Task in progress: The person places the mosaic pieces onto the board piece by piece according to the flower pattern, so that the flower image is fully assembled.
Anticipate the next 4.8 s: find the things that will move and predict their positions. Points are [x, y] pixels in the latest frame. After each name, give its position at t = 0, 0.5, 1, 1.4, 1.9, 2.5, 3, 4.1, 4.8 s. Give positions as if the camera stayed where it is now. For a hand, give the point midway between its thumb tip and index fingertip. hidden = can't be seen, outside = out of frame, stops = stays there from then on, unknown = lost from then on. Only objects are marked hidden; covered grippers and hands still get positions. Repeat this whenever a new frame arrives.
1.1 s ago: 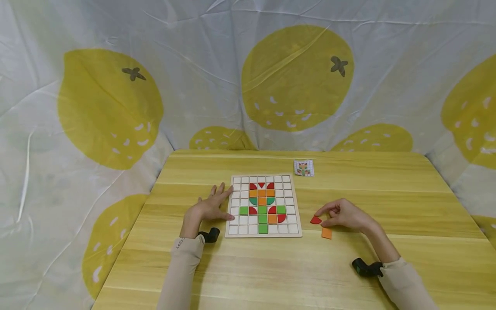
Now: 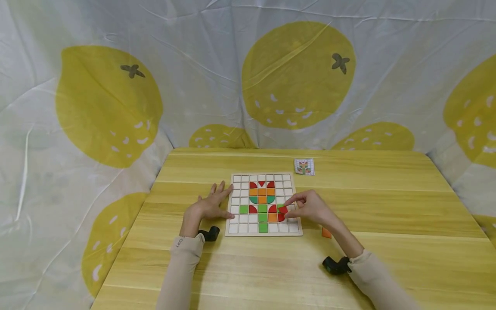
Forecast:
red quarter-circle mosaic piece: [282, 210] [245, 220] stops
orange square mosaic piece: [326, 232] [326, 232] [326, 232] [326, 232] [326, 232] [326, 232] [326, 232] [327, 218] [262, 215]
right hand: [280, 214] [241, 224] [240, 223] [239, 219] [239, 220] [270, 211] [315, 221] [321, 221] [257, 218]

